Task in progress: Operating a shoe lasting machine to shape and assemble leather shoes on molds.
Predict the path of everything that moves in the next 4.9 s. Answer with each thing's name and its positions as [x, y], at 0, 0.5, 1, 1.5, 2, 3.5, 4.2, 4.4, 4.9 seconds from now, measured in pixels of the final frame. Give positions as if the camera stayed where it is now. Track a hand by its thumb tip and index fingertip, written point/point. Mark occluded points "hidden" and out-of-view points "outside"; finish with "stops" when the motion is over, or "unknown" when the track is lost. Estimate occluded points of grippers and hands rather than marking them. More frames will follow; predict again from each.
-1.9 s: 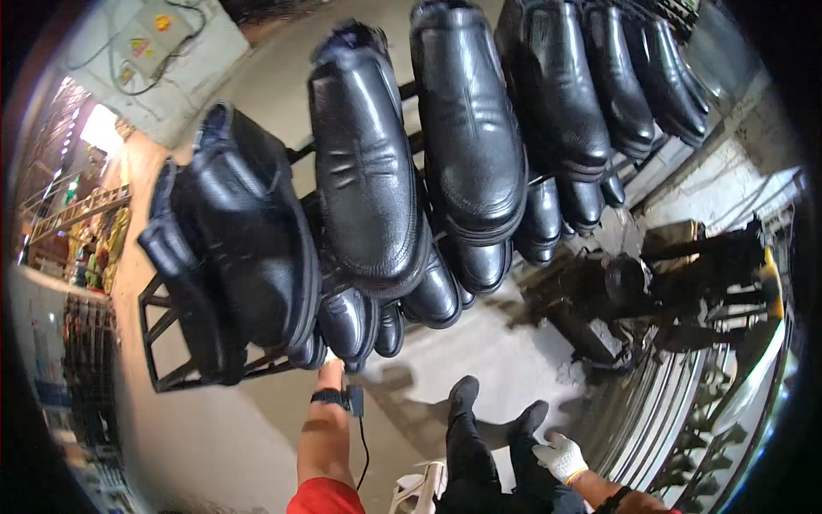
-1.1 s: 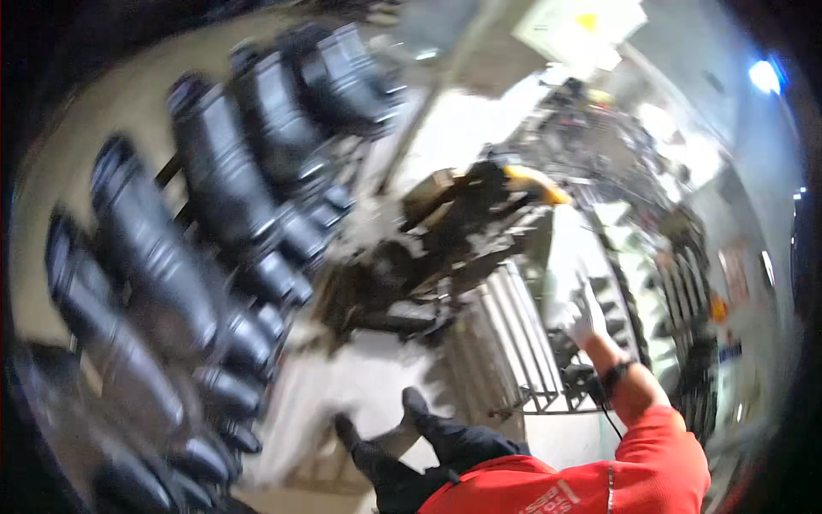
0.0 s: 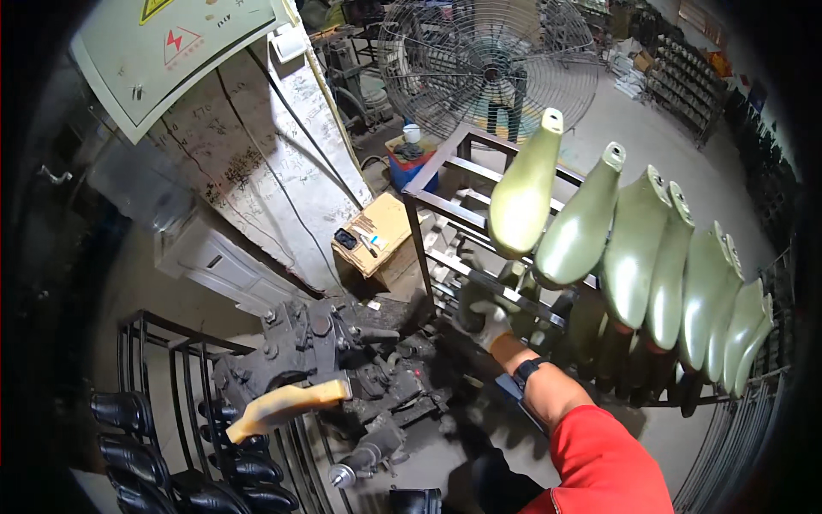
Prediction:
black leather shoe: [415, 502] [438, 496] [407, 509] outside outside outside outside hidden hidden
green shoe last: [480, 306] [456, 309] [456, 309] hidden hidden hidden hidden hidden hidden
left hand: outside outside/[445, 513] outside outside/[348, 500] outside/[328, 500] outside outside outside outside
right hand: [471, 307]/[466, 295] [472, 439]/[465, 422] outside/[433, 428] outside/[337, 448] outside/[355, 502] outside outside [487, 508]/[493, 502] [321, 497]/[334, 475]

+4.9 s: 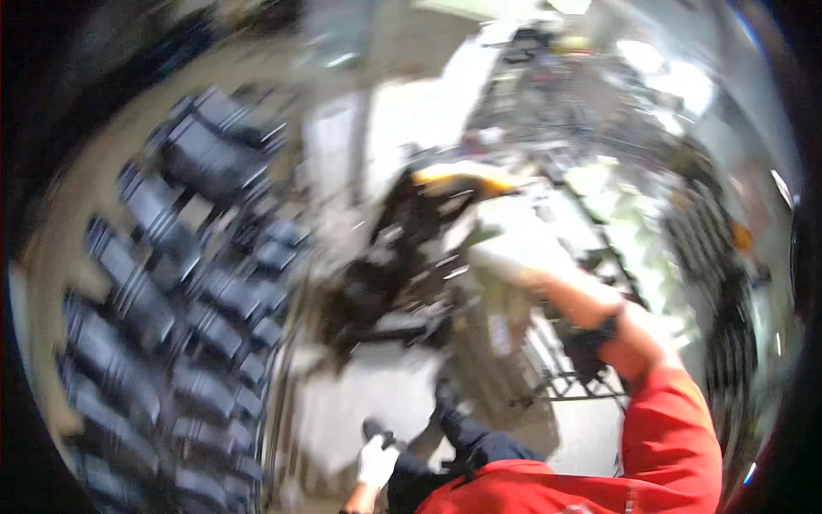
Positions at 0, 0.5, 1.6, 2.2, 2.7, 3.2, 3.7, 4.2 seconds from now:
green shoe last: [502, 293] [522, 285] hidden hidden hidden hidden hidden hidden
wheeled metal rack of green lasts: [591, 283] [591, 283] [583, 283] [618, 285] [645, 270] [662, 258] [695, 249] [691, 258]
left hand: [401, 448]/[389, 437] [516, 323]/[509, 316] [485, 221]/[475, 215] [537, 160]/[527, 155] [543, 199]/[533, 191] [611, 251]/[601, 258] [670, 283]/[660, 279] [623, 307]/[615, 308]
right hand: [476, 253]/[487, 244] [529, 315]/[514, 307] [609, 418]/[613, 427] [638, 399]/[635, 396] [671, 341]/[667, 341] [683, 293]/[677, 292] [674, 292]/[670, 284] [678, 274]/[682, 274]

